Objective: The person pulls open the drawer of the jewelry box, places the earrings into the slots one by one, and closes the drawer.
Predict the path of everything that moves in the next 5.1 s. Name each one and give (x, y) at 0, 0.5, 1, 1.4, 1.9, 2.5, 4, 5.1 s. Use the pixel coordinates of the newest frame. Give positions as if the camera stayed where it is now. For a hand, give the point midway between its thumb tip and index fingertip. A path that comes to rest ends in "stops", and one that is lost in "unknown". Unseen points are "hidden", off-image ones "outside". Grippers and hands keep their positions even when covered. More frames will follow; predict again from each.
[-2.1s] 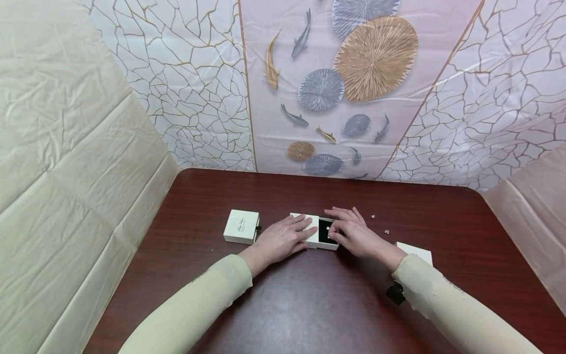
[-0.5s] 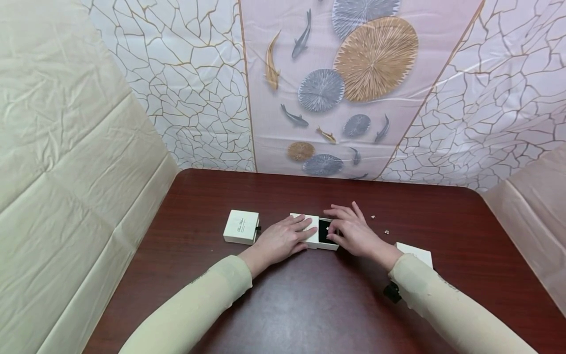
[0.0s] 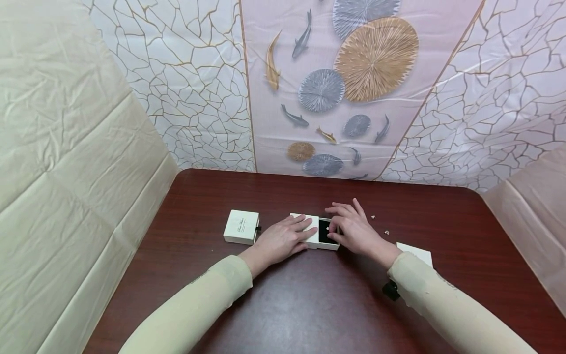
white drawer jewelry box: (415, 256) (415, 256) (415, 256) (415, 256) (415, 256) (415, 256) (415, 256) (420, 268)
right hand: (336, 234) (347, 229) (345, 234) (345, 237) (345, 236) (336, 234) (329, 231) (395, 243)

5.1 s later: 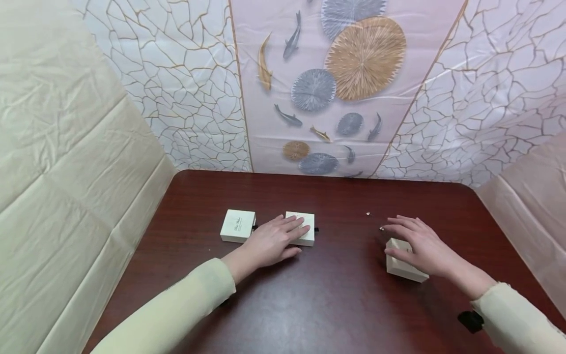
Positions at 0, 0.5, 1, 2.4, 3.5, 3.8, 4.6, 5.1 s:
white drawer jewelry box: (407, 260) (407, 258) (403, 258) (353, 236) stops
left hand: (311, 238) (302, 246) (295, 248) unknown
right hand: (388, 239) (395, 255) (396, 257) (348, 235) (361, 228) (371, 231) (384, 233) (383, 233)

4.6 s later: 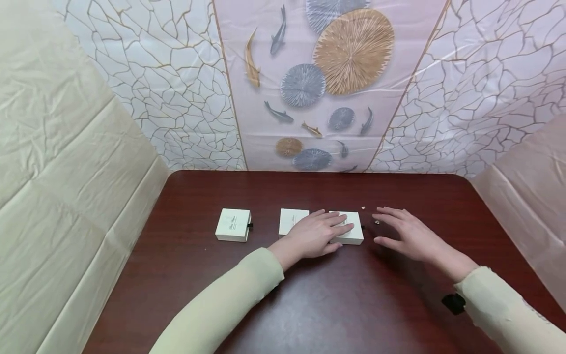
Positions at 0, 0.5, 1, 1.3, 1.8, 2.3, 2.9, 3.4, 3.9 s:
right hand: (378, 228) (377, 227) (375, 227) (373, 226) (370, 224) (368, 226) (366, 227) (367, 229) (372, 229)

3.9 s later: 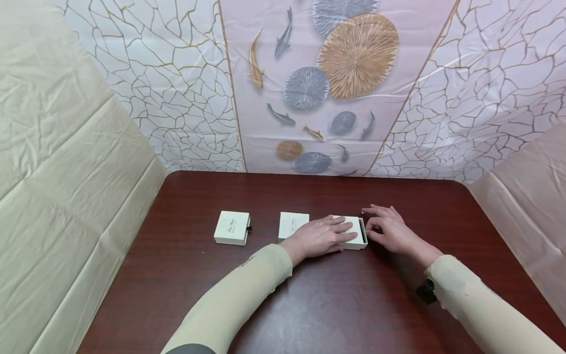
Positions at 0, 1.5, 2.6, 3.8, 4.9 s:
right hand: (372, 233) (384, 234) (373, 212) stops

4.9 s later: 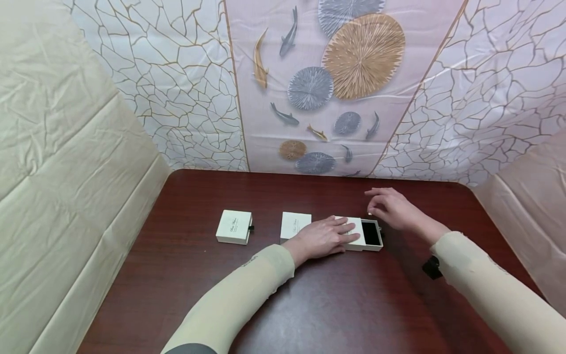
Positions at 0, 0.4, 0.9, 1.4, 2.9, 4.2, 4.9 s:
small stud earring: (369, 213) (370, 219) (371, 228) stops
right hand: (373, 211) (376, 217) (376, 226) (375, 227) (373, 227) (376, 223) (387, 227)

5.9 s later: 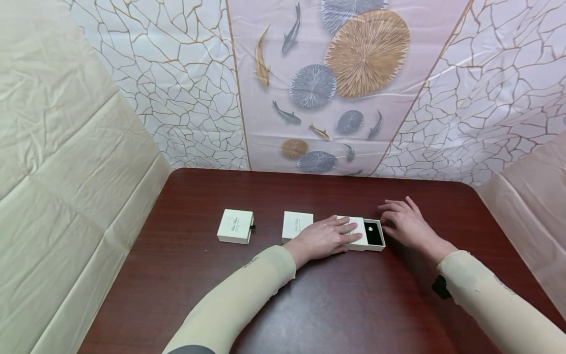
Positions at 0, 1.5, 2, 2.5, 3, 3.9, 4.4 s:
small stud earring: hidden (385, 224) (384, 223) (379, 229) (375, 236) stops
right hand: (387, 226) (389, 222) (388, 222) (384, 229) (379, 235) stops

